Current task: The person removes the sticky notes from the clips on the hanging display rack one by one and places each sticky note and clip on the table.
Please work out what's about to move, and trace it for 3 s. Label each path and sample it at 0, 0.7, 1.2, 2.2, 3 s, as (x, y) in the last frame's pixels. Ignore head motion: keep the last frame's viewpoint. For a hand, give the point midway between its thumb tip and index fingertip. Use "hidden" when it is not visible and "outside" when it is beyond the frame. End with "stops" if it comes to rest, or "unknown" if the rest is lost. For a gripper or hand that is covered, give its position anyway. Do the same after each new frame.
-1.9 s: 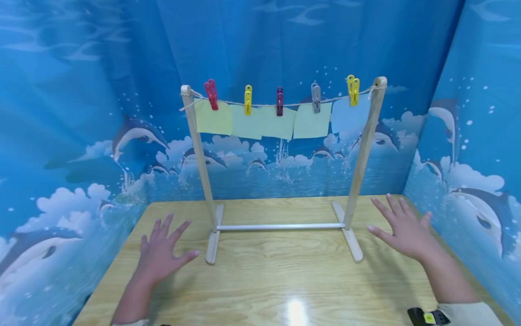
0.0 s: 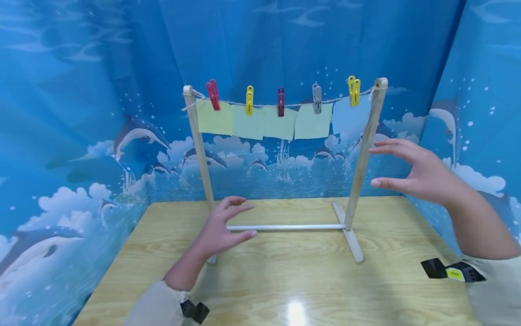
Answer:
left hand: (254, 220) (274, 214) (291, 205) (324, 182) (344, 157)
right hand: (372, 169) (373, 151) (375, 132) (377, 96) (370, 79)

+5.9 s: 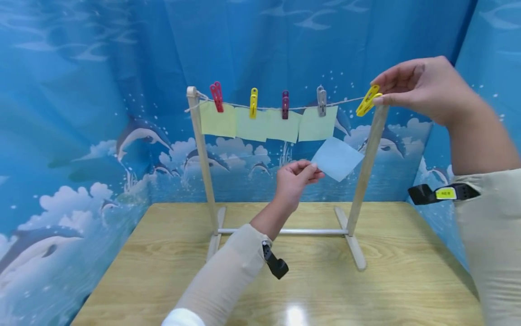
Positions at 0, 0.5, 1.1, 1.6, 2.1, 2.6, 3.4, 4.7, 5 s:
blue sticky note: (337, 158) (324, 169) (309, 179) (295, 185) (282, 187) (264, 199) (233, 221) (183, 232) (176, 232)
yellow clothespin: (368, 101) (366, 126) (367, 148) (361, 166) (358, 174) (362, 187) (372, 206) (390, 219) (394, 217)
left hand: (317, 164) (304, 171) (290, 179) (277, 184) (263, 187) (246, 198) (215, 222) (169, 241) (163, 239)
right hand: (376, 93) (372, 121) (375, 144) (367, 161) (365, 170) (370, 185) (379, 207) (395, 223) (397, 221)

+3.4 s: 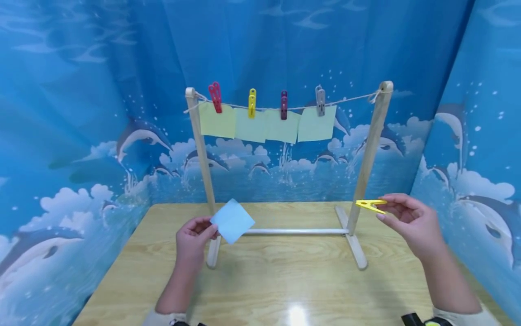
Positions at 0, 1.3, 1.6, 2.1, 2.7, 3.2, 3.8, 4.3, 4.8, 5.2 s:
blue sticky note: (233, 221) (182, 234) (177, 231) (175, 229) (179, 230) (187, 227) (196, 227) (199, 227) (202, 229) (204, 231)
yellow clothespin: (371, 206) (390, 218) (394, 216) (390, 217) (382, 220) (379, 224) (374, 228) (373, 233) stops
left hand: (215, 222) (169, 241) (164, 239) (162, 238) (165, 237) (174, 236) (181, 237) stops
right hand: (379, 207) (395, 222) (397, 220) (394, 222) (383, 225) (383, 229) (379, 233) (378, 237) stops

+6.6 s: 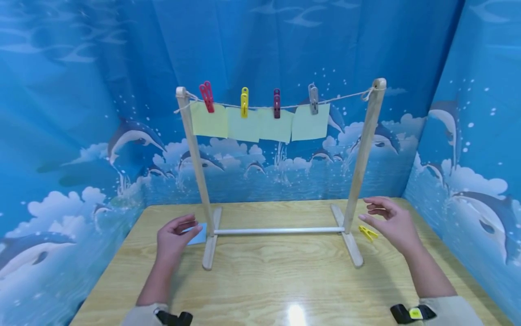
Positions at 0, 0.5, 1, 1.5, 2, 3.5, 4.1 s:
left hand: (196, 221) (214, 214) (226, 203) (238, 195) (256, 186) (293, 162) (305, 149)
right hand: (361, 207) (353, 192) (349, 177) (347, 168) (345, 156) (332, 110) (324, 88)

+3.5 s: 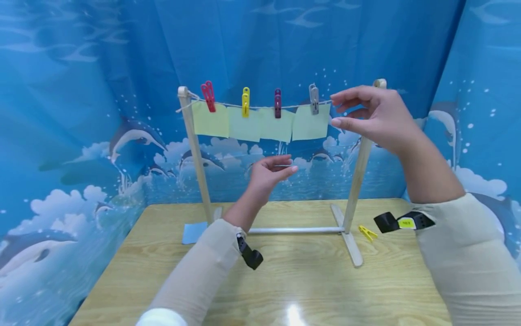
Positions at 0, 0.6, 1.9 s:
left hand: (294, 161) (306, 148) (306, 138)
right hand: (332, 110) (324, 89) (312, 92)

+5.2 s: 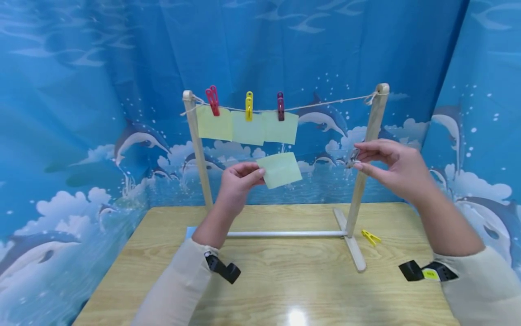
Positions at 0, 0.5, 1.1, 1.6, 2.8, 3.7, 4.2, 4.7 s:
pale green sticky note: (279, 170) (266, 177) (252, 188) (242, 203) (221, 230) (196, 241) (182, 241) (171, 241)
grey clothespin: (353, 158) (354, 171) (357, 184) (362, 192) (373, 211) (389, 225) (394, 231) (396, 233)
left hand: (262, 169) (248, 175) (235, 186) (225, 200) (207, 227) (183, 235) (168, 234) (158, 235)
right hand: (356, 156) (357, 169) (363, 184) (367, 193) (379, 211) (394, 224) (401, 233) (400, 237)

